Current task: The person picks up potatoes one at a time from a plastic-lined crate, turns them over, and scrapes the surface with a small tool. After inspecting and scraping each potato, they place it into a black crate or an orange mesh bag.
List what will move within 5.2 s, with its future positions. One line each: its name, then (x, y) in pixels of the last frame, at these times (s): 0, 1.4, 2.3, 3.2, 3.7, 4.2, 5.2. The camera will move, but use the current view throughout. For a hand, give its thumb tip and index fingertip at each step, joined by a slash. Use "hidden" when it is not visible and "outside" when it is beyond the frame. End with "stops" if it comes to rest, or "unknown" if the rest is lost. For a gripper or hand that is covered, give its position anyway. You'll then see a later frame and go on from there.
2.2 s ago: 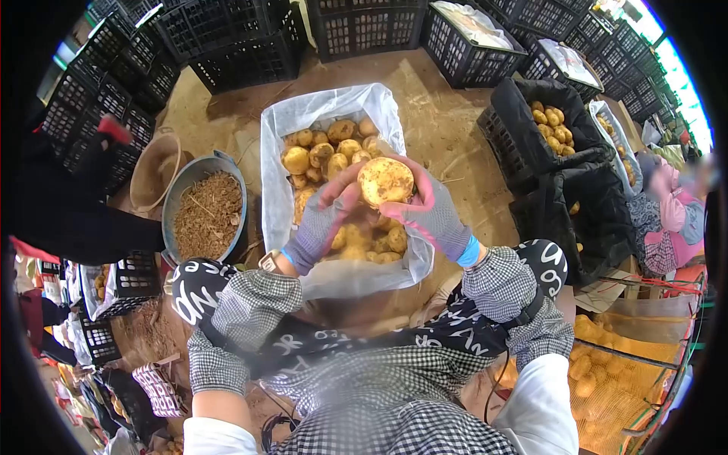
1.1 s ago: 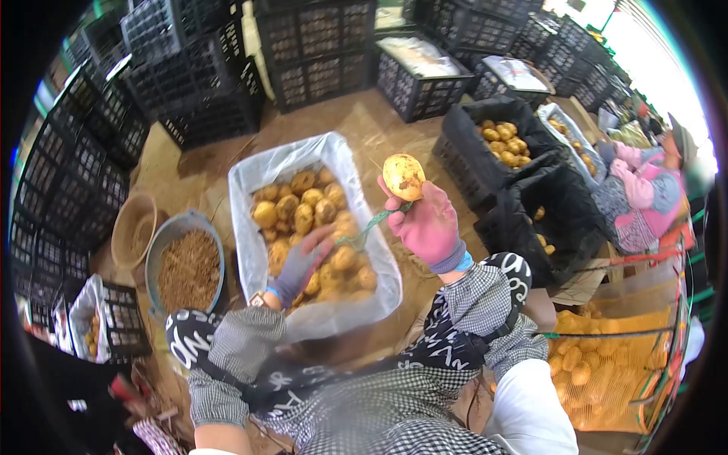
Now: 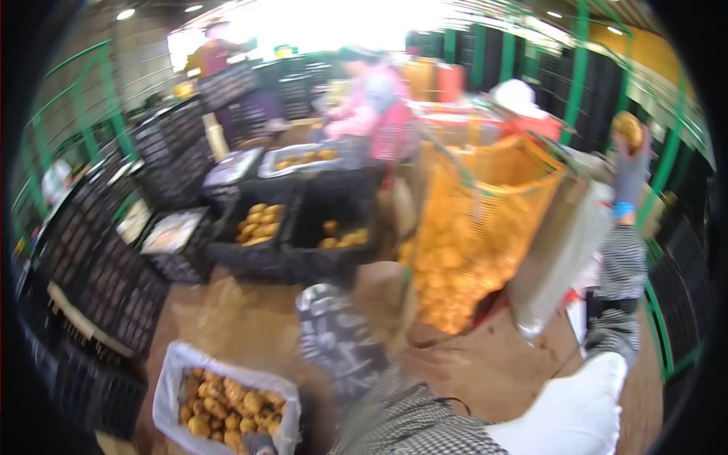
large oval yellow potato: hidden hidden (229, 399) (228, 398) (228, 400) (229, 404) (211, 395)
left hand: (260, 429)/(251, 431) (254, 437)/(241, 436) (233, 402)/(216, 386) (234, 404)/(210, 387) (233, 406)/(209, 388) (227, 405)/(208, 383) (209, 403)/(201, 392)
right hand: (619, 135)/(638, 128) (217, 329)/(204, 331) (243, 388)/(233, 392) (222, 383)/(223, 390) (222, 389)/(222, 393) (223, 393)/(224, 395) (222, 399)/(203, 381)

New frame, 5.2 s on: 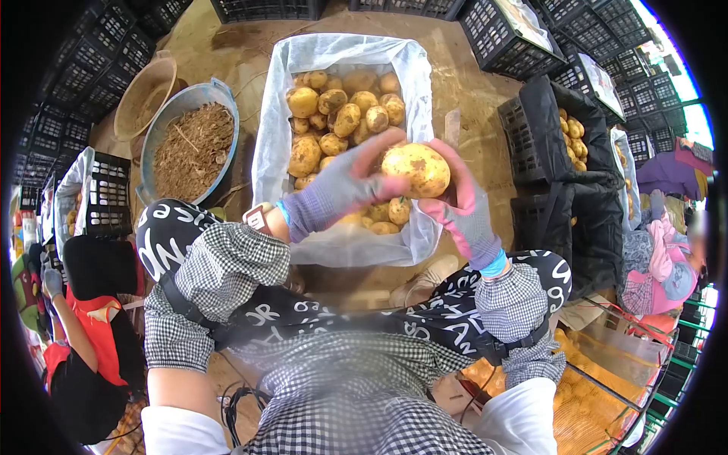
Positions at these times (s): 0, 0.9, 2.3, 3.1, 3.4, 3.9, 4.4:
large oval yellow potato: (415, 171) (398, 164) (413, 182) (427, 170) (411, 174) (399, 166) (405, 164)
small scraper with green cord: (452, 134) hidden (443, 137) (448, 135) (442, 146) (431, 164) hidden
left hand: (405, 179)/(404, 140) (398, 167)/(393, 151) (405, 174)/(409, 148) (399, 164)/(387, 123) (416, 212)/(406, 139) (404, 202)/(398, 133) (397, 198)/(392, 136)
right hand: (422, 204)/(431, 145) (423, 200)/(415, 164) (403, 214)/(424, 150) (430, 198)/(435, 145) (435, 189)/(420, 156) (443, 190)/(440, 148) (426, 207)/(414, 164)

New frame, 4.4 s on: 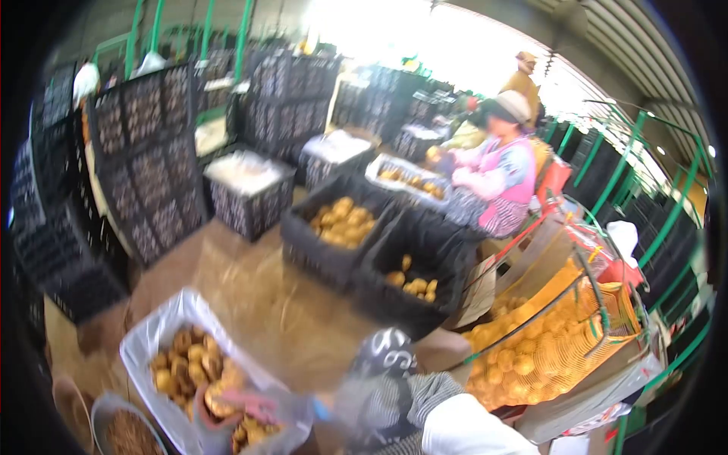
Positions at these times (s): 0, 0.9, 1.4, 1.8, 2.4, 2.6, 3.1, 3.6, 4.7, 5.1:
large oval yellow potato: (223, 397) (261, 362) hidden hidden hidden hidden hidden hidden hidden hidden
speckled yellow potato: hidden hidden hidden hidden hidden (223, 390) (228, 393) (326, 286) hidden hidden
small scraper with green cord: hidden hidden (378, 266) (280, 355) (270, 350) (248, 337) (286, 319) (316, 304) (319, 344) hidden
left hand: (239, 416)/(207, 386) (210, 404)/(212, 399) (217, 409)/(216, 411) (213, 394)/(209, 396) (220, 398)/(214, 396) (203, 387)/(218, 385) (195, 393)/(235, 406) (214, 397)/(232, 398) (230, 406)/(239, 400) (244, 416)/(256, 394)
right hand: (251, 411)/(226, 394) (275, 368)/(264, 360) (379, 258)/(381, 250) (281, 331)/(269, 335) (268, 348)/(255, 345) (253, 374)/(238, 354) (238, 395)/(224, 379) (335, 290)/(332, 284) (311, 346)/(307, 337) (265, 407)/(259, 390)

